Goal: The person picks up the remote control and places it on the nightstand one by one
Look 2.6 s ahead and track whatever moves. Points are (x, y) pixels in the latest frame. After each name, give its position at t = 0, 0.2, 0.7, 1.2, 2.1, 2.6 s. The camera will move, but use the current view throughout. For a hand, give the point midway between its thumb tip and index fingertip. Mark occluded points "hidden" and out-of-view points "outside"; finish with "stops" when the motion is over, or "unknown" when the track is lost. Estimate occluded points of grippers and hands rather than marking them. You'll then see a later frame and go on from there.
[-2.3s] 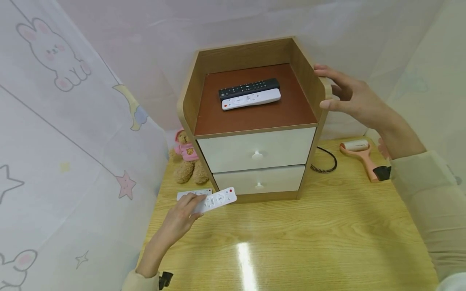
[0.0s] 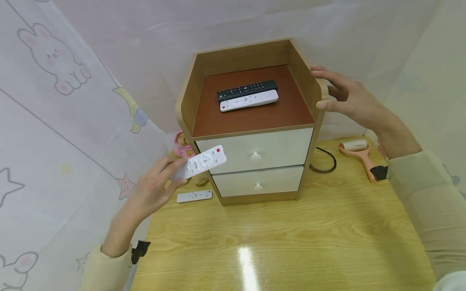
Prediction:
white remote control with red button: (200, 162) (202, 159) (206, 153) (207, 149) (219, 139) (234, 127)
left hand: (180, 171) (181, 167) (185, 160) (186, 156) (197, 144) (210, 131)

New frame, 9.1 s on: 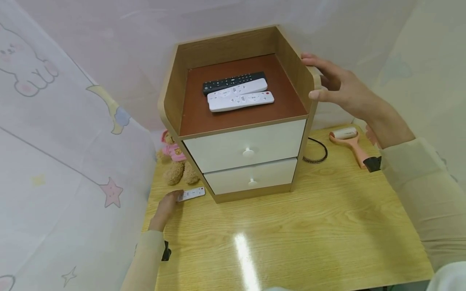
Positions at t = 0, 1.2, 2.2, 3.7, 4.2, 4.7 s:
white remote control with red button: (189, 194) (184, 198) (191, 202) (198, 196) (206, 184) (213, 178)
left hand: (174, 196) (167, 204) (174, 206) (179, 199) (183, 188) (190, 181)

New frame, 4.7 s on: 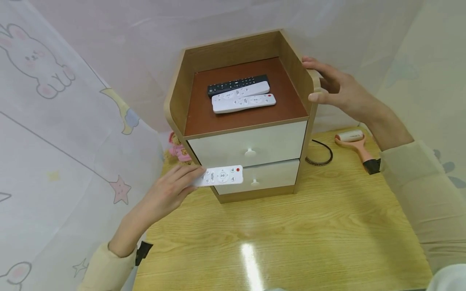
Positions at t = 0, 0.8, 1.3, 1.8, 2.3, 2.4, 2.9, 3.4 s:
white remote control with red button: (216, 176) (220, 158) (223, 145) (223, 137) (226, 124) (226, 123) (230, 119) hidden
left hand: (194, 179) (197, 163) (201, 151) (199, 143) (201, 133) (202, 131) (207, 126) unknown

